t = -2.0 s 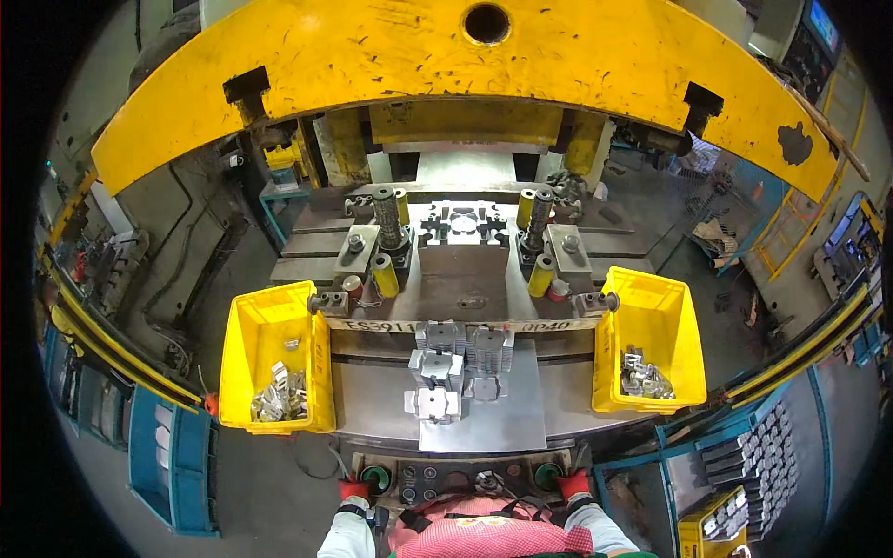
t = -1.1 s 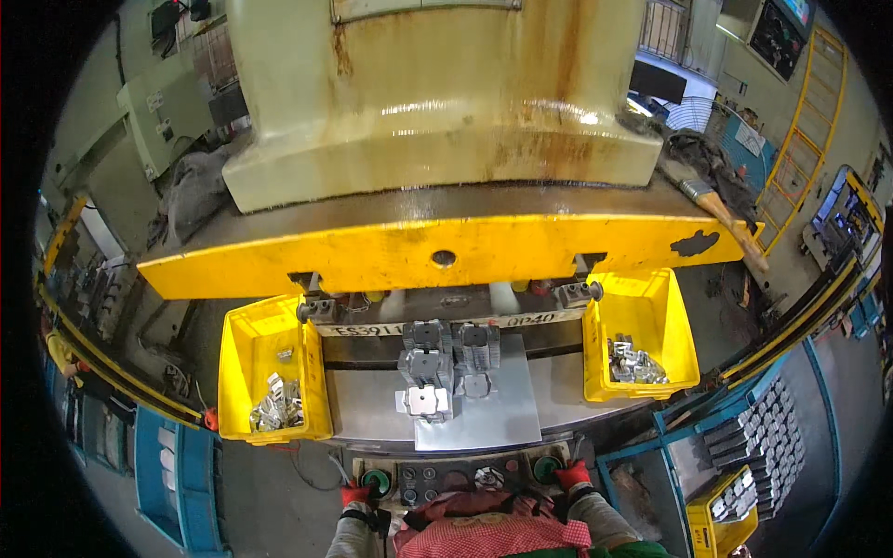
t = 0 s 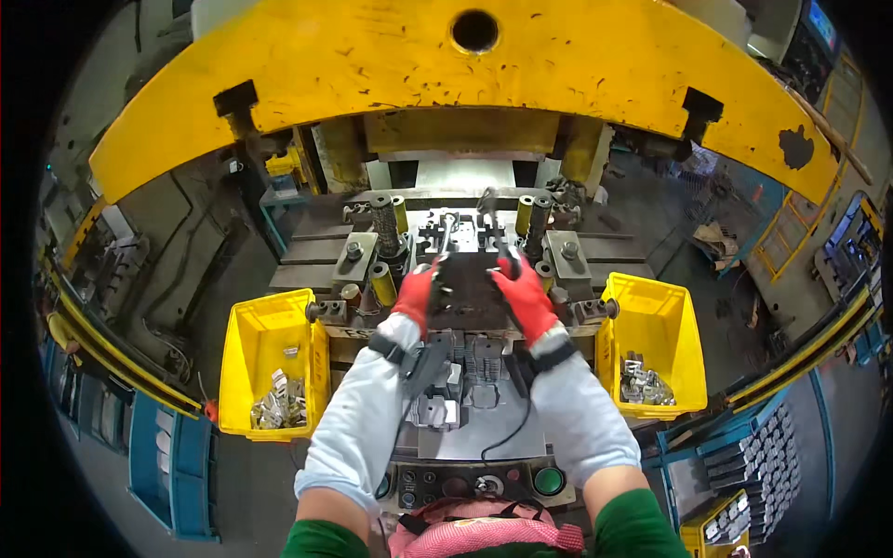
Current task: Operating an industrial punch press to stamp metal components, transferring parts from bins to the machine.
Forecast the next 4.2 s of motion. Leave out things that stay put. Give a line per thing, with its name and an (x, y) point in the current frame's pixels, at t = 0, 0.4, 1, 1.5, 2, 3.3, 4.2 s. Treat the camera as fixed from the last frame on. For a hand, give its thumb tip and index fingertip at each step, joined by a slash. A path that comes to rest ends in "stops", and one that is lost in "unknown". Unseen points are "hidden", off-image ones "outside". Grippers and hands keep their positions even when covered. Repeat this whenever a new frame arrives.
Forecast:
metal magnetic pickup wand: (444, 243) (322, 326) (271, 417) (263, 427) (260, 469) (272, 480) (339, 469)
metal magnetic pickup wand: (498, 234) (653, 365) (503, 415) (511, 286) (477, 236) (535, 249) (579, 464)
small stamped metal bracket: (448, 219) (314, 263) hidden hidden hidden hidden hidden
small stamped metal bracket: (487, 201) (660, 325) hidden hidden hidden hidden hidden
flat metal blank: (483, 396) (483, 396) (484, 395) (484, 253) (462, 222) (455, 227) (455, 227)
left hand: (440, 265)/(443, 268) (336, 366)/(343, 347) (291, 457)/(293, 445) (295, 455)/(298, 447) (288, 486)/(292, 486) (302, 493)/(305, 497) (375, 488)/(340, 482)
right hand: (492, 276)/(513, 253) (629, 408)/(648, 385) (516, 450)/(523, 423) (522, 330)/(527, 298) (471, 265)/(481, 259) (528, 300)/(531, 282) (552, 484)/(578, 477)

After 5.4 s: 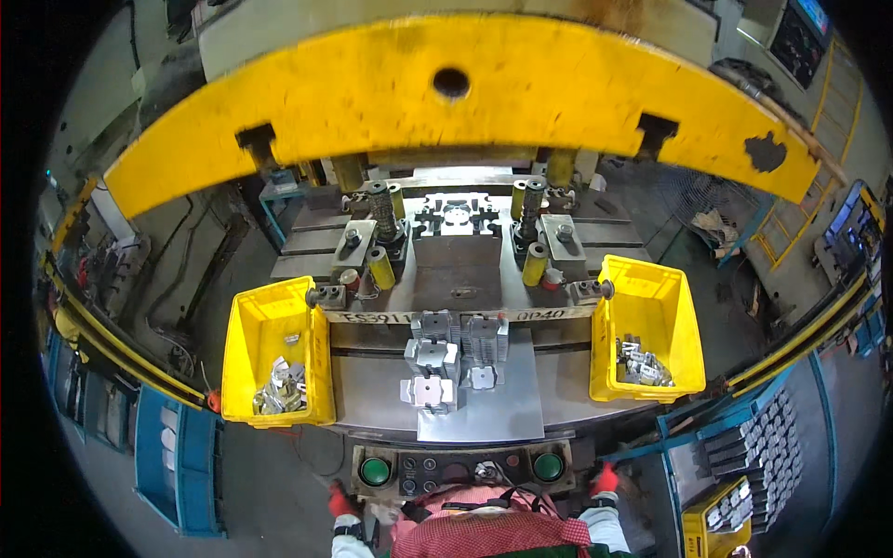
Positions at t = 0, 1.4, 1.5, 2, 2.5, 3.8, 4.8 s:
metal magnetic pickup wand: (321, 478) (276, 404) (286, 416) (271, 409) (278, 408) (285, 476) (338, 459)
metal magnetic pickup wand: hidden (637, 393) (600, 398) (522, 396) (482, 226) (468, 238) (573, 448)
flat metal blank: (481, 377) (481, 377) (481, 377) (493, 371) (463, 208) (456, 219) (456, 219)
left hand: (334, 493)/(336, 489) (288, 428)/(300, 436) (293, 437)/(307, 447) (297, 442)/(301, 435) (300, 441)/(304, 437) (305, 485)/(309, 483) (375, 475)/(342, 469)
right hand: (597, 468)/(610, 461) (621, 431)/(640, 411) (591, 440)/(607, 414) (535, 431)/(535, 406) (486, 255)/(489, 249) (470, 263)/(480, 252) (554, 471)/(583, 461)

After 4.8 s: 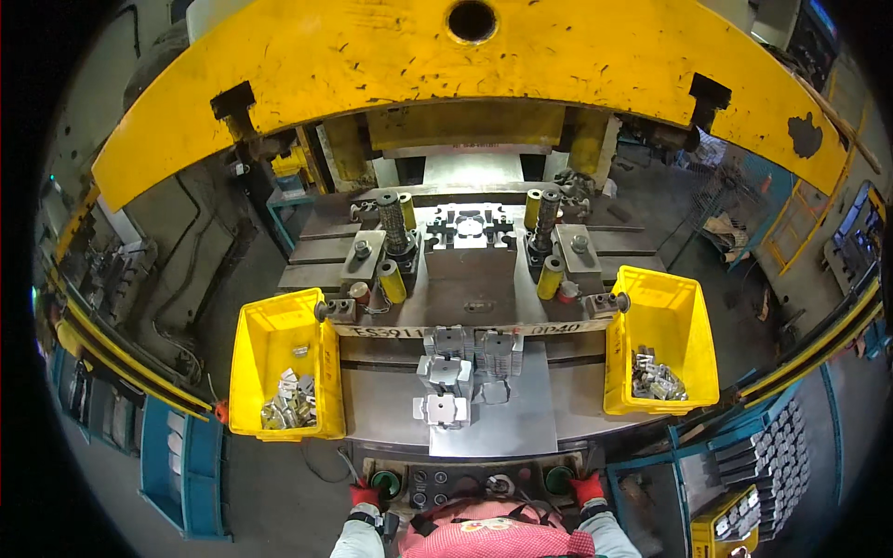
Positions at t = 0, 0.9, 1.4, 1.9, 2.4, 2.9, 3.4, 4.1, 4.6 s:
metal magnetic pickup wand: (350, 467) (350, 462) (327, 490) (414, 264) (406, 253) (303, 418) (282, 422) (284, 441) (307, 479)
metal magnetic pickup wand: (587, 459) (592, 461) (578, 394) (543, 265) (560, 251) (574, 417) (551, 403) (492, 243) (702, 412)
flat metal blank: (494, 392) (494, 392) (494, 392) (494, 392) (494, 392) (494, 392) (523, 377) (476, 225) (468, 227)
left hand: (387, 484)/(354, 476) (389, 480)/(350, 474) (337, 495)/(344, 497) (397, 289)/(407, 288) (401, 309)/(403, 298) (307, 449)/(324, 452) (305, 462)/(304, 446) (309, 476)/(307, 463) (325, 486)/(329, 488)
right hand: (568, 482)/(598, 472) (567, 481)/(594, 473) (629, 471)/(622, 477) (547, 309)/(556, 283) (548, 310)/(565, 281) (575, 454)/(586, 426) (567, 441)/(568, 411) (503, 271)/(508, 263) (663, 427)/(685, 424)

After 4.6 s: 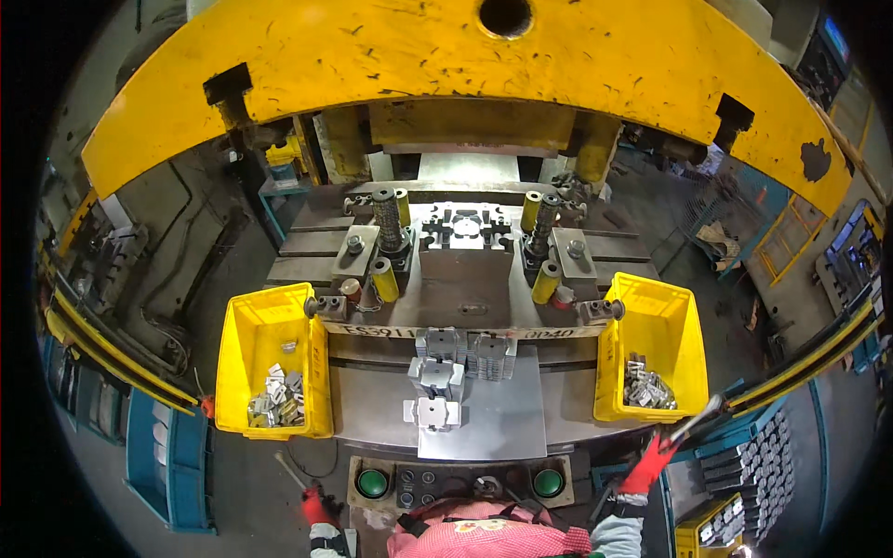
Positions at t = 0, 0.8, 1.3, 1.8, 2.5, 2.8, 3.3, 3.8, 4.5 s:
metal magnetic pickup wand: (294, 474) (341, 459) (336, 461) (326, 476) (460, 239) (417, 246) (287, 411) (293, 406) (277, 426)
metal magnetic pickup wand: (694, 423) (578, 466) (574, 464) (600, 466) (495, 238) (554, 249) (627, 401) (527, 356) (487, 243)
flat metal blank: (490, 345) (490, 345) (490, 345) (490, 345) (490, 345) (490, 345) (490, 345) (515, 316) (474, 222)
left hand: (312, 482)/(317, 484) (369, 480)/(343, 474) (360, 479)/(339, 473) (340, 489)/(335, 490) (458, 262)/(459, 271) (423, 299)/(419, 292) (297, 446)/(308, 444) (311, 446)/(318, 435) (297, 459)/(304, 450)
right hand: (654, 435)/(676, 433) (555, 485)/(580, 477) (552, 484)/(580, 475) (590, 473)/(595, 472) (492, 269)/(504, 250) (546, 307)/(571, 274) (610, 447)/(628, 427) (533, 394)/(536, 372) (497, 264)/(498, 263)

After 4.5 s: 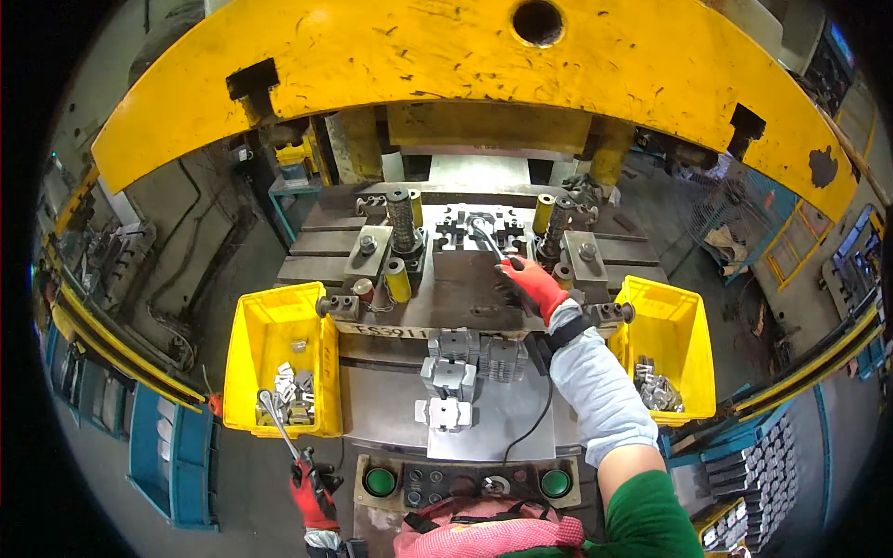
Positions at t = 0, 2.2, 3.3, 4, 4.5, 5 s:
metal magnetic pickup wand: (282, 430) (341, 471) (425, 241) (294, 396) (273, 405) (269, 433)
metal magnetic pickup wand: (493, 246) (578, 465) (562, 249) (523, 377) (525, 277) (499, 236)
flat metal blank: (502, 350) (502, 350) (502, 350) (506, 346) (509, 242) (483, 222)
left hand: (302, 462)/(309, 453) (361, 480)/(351, 480) (426, 294)/(424, 276) (298, 429)/(310, 428) (287, 444)/(293, 436) (283, 465)/(290, 458)
right hand: (503, 267)/(503, 266) (562, 480)/(577, 475) (554, 299)/(574, 273) (533, 422)/(539, 395) (531, 319)/(537, 293) (497, 259)/(499, 259)

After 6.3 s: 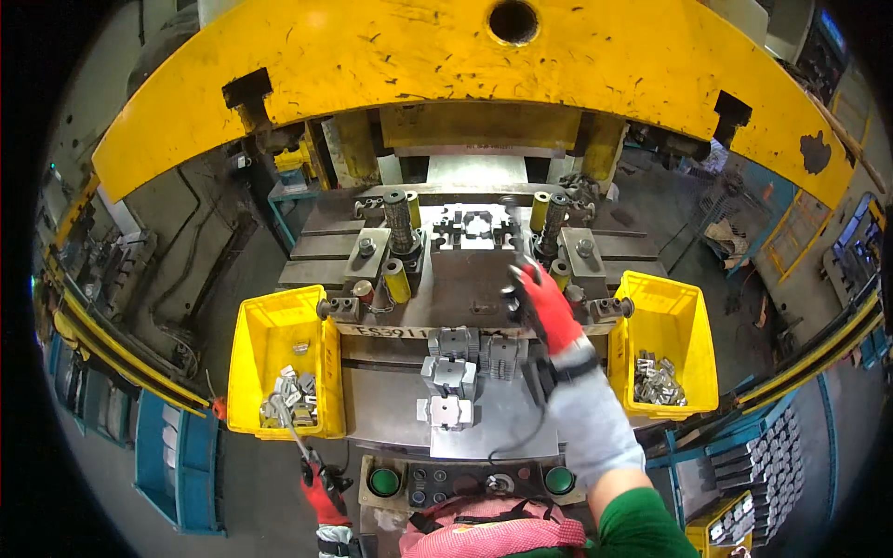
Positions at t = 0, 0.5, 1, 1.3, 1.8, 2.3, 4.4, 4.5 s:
metal magnetic pickup wand: (294, 435) (284, 437) (284, 457) (281, 456) (328, 473) (349, 467) (364, 292) (448, 242)
metal magnetic pickup wand: (525, 251) (528, 253) (500, 241) (502, 233) (667, 371) (587, 465) (590, 282) (520, 242)
left hand: (309, 467)/(310, 457) (306, 464)/(311, 458) (306, 482)/(309, 474) (303, 479)/(311, 477) (349, 489)/(350, 491) (377, 482)/(349, 479) (359, 313)/(368, 304) (445, 264)/(454, 270)
right hand: (518, 273)/(512, 264) (531, 295)/(542, 272) (495, 270)/(507, 267) (499, 264)/(513, 250) (638, 407)/(650, 396) (575, 479)/(598, 470) (592, 329)/(605, 302) (527, 283)/(538, 262)

